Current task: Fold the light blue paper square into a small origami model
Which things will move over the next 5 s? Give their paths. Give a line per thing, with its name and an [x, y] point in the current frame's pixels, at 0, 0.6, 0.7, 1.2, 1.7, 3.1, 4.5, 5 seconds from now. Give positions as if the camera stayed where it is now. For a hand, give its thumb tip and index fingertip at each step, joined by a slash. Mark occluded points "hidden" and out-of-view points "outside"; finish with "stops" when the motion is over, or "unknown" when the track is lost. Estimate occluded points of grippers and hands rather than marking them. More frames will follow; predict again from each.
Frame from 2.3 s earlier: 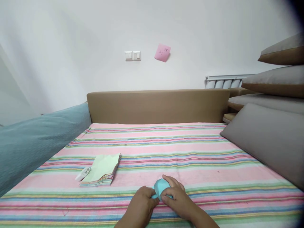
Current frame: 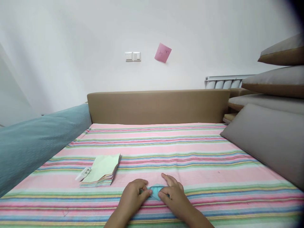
left hand: [149, 191]/[148, 196] [146, 189]/[149, 190] [145, 189]/[148, 189] [144, 191]/[148, 190] [145, 190]/[150, 191] [145, 200]/[152, 194] [139, 194]/[143, 198] outside/[164, 199]
right hand: [160, 193]/[162, 201] [159, 193]/[160, 201] [160, 193]/[159, 201] [159, 194]/[158, 197] [159, 193]/[156, 188] [160, 193]/[156, 189] [161, 193]/[159, 198] [161, 193]/[159, 197]

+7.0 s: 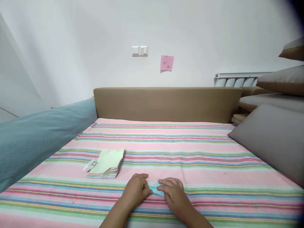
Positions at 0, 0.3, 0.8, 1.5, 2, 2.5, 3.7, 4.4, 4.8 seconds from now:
light blue origami paper: [156, 189] [155, 188] [157, 189] [156, 189] [161, 188] [166, 188] stops
left hand: [150, 192]/[148, 197] [149, 190]/[151, 185] [150, 191]/[154, 189] [144, 189]/[148, 195] [161, 208]/[164, 183] [166, 213]/[166, 186] [166, 214]/[165, 187] [164, 212]/[169, 192] [165, 213]/[169, 192]
right hand: [167, 194]/[156, 190] [167, 194]/[156, 190] [167, 191]/[157, 189] [167, 191]/[157, 189] [167, 191]/[156, 187] [173, 190]/[169, 187] [174, 186]/[173, 188] [176, 185]/[176, 188] [177, 185]/[177, 188]

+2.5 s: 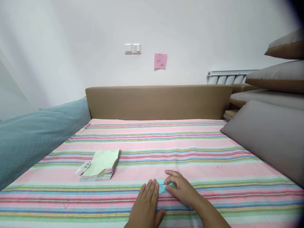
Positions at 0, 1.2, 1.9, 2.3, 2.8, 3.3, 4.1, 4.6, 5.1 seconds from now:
left hand: [162, 211]/[161, 184] [162, 211]/[161, 186] [161, 210]/[164, 190] stops
right hand: [168, 187]/[164, 185] [169, 183]/[168, 186] [172, 183]/[172, 185] [173, 183]/[172, 186] [178, 183]/[172, 181] [177, 200]/[164, 187] [175, 198]/[170, 187] [174, 195]/[165, 178] [173, 197]/[163, 180]

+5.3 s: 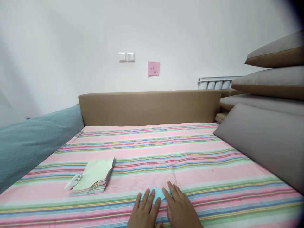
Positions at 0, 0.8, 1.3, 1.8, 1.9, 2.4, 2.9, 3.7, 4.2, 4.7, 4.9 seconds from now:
light blue origami paper: [158, 193] [155, 194] [153, 195] [150, 197] [149, 197] [152, 196] [154, 195] [157, 195] [157, 194] [152, 196] [153, 195]
left hand: [159, 220]/[161, 199] [157, 217]/[162, 197] outside/[157, 200] outside/[148, 200] outside/[146, 199] outside/[155, 204] outside/[153, 199] outside/[158, 203] outside/[158, 203] outside/[157, 203] [157, 227]/[156, 200]
right hand: [171, 206]/[162, 189] [154, 213]/[156, 188] [152, 219]/[157, 190] [153, 222]/[154, 192] [153, 222]/[152, 192] [153, 220]/[151, 193] [158, 226]/[151, 202] [167, 214]/[163, 198] [174, 205]/[175, 194] [160, 203]/[151, 186] [161, 201]/[153, 182]

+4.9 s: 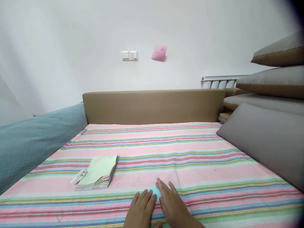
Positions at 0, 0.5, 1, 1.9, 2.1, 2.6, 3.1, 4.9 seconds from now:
left hand: [159, 222]/[158, 196] [155, 205]/[156, 201] [155, 204]/[156, 201] [153, 205]/[158, 188] [153, 205]/[157, 187] [151, 205]/[159, 186] [152, 207]/[153, 189] [151, 221]/[150, 199]
right hand: [163, 197]/[155, 179] [163, 198]/[157, 180] [166, 200]/[165, 181] [162, 197]/[157, 182] [161, 197]/[155, 186] [160, 197]/[155, 187] stops

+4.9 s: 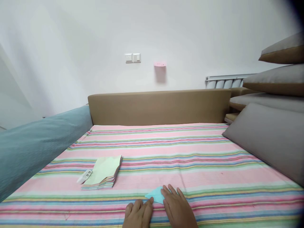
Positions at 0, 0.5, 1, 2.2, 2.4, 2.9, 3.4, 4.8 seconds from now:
left hand: [155, 224]/[155, 201] [155, 227]/[149, 200] [159, 216]/[161, 207] [164, 219]/[164, 205] stops
right hand: [165, 201]/[159, 191] [165, 201]/[160, 191] [165, 201]/[160, 191] [176, 196]/[172, 180] [179, 196]/[174, 179] [174, 203]/[166, 188] [174, 214]/[165, 194] [164, 197]/[158, 189]

